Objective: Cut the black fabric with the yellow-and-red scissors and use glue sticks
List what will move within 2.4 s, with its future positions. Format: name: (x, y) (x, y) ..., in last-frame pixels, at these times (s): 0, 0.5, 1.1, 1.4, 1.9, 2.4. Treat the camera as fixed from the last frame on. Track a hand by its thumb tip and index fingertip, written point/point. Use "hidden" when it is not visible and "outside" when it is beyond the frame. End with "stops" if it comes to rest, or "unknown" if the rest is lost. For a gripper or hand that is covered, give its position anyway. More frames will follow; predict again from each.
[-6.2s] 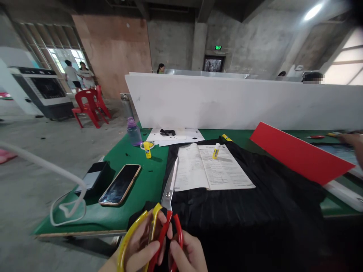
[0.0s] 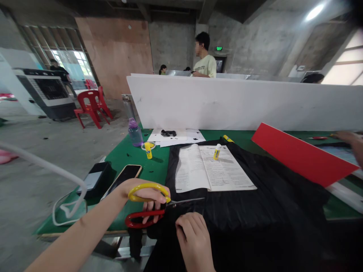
yellow-and-red scissors: (159, 204) (164, 201) (166, 201) (166, 202) (164, 203) (158, 207)
left hand: (166, 203)/(167, 204) (174, 200)/(174, 201) (173, 201)/(174, 201) (172, 205)/(174, 201) (169, 208)/(171, 204) (162, 209)/(164, 206)
right hand: (184, 223)/(177, 228) (183, 221)/(176, 226) (182, 222)/(175, 226) (179, 225)/(174, 227) (222, 207)/(219, 198) (224, 207)/(220, 201)

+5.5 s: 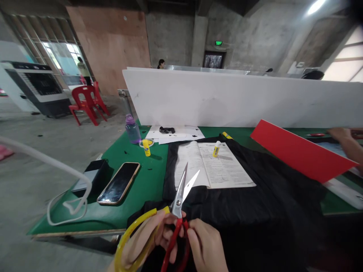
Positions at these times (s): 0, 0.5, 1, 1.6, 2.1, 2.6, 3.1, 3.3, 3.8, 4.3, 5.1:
yellow-and-red scissors: (168, 221) (160, 201) (157, 207) (169, 200) (176, 199) (174, 200) (158, 199) (171, 198) (203, 198) (264, 154) (239, 146)
black fabric: (241, 207) (241, 207) (243, 208) (244, 209) (244, 209) (242, 207) (234, 199) stops
right hand: (190, 229)/(186, 234) (194, 221)/(188, 217) (197, 223)/(190, 226) (199, 223)/(192, 226) (198, 220)/(192, 223) (235, 200)/(233, 188) (232, 199)/(232, 187) (226, 202)/(227, 190) (216, 201)/(208, 201) (274, 157)/(270, 156) (247, 147)/(244, 149)

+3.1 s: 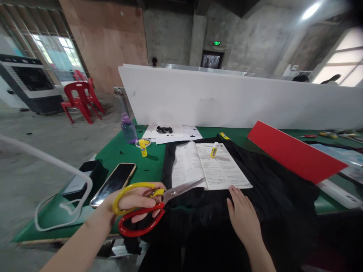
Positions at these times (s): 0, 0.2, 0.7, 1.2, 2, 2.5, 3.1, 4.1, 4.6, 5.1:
yellow-and-red scissors: (155, 202) (169, 201) (201, 201) (262, 156) (237, 147) (228, 147) (225, 148) (221, 160) (218, 159) (218, 159)
smartphone in beige case: (114, 184) (114, 184) (114, 184) (114, 184) (114, 184) (114, 184) (114, 184) (121, 177) (128, 171) (136, 164)
left hand: (158, 205)/(164, 201) (173, 199)/(176, 186) (203, 222)/(203, 186) (177, 159)/(170, 152) (186, 158)/(179, 149) (179, 158)/(173, 149) (174, 157)/(170, 149) (125, 185)/(117, 177) unknown
right hand: (230, 200)/(230, 189) (224, 205)/(225, 193) (215, 204)/(206, 204) (271, 159)/(267, 157) (245, 149)/(241, 150) (235, 147)/(233, 149) (234, 147)/(230, 149) (231, 154)/(231, 151) (162, 166)/(160, 164) (146, 159)/(138, 164)

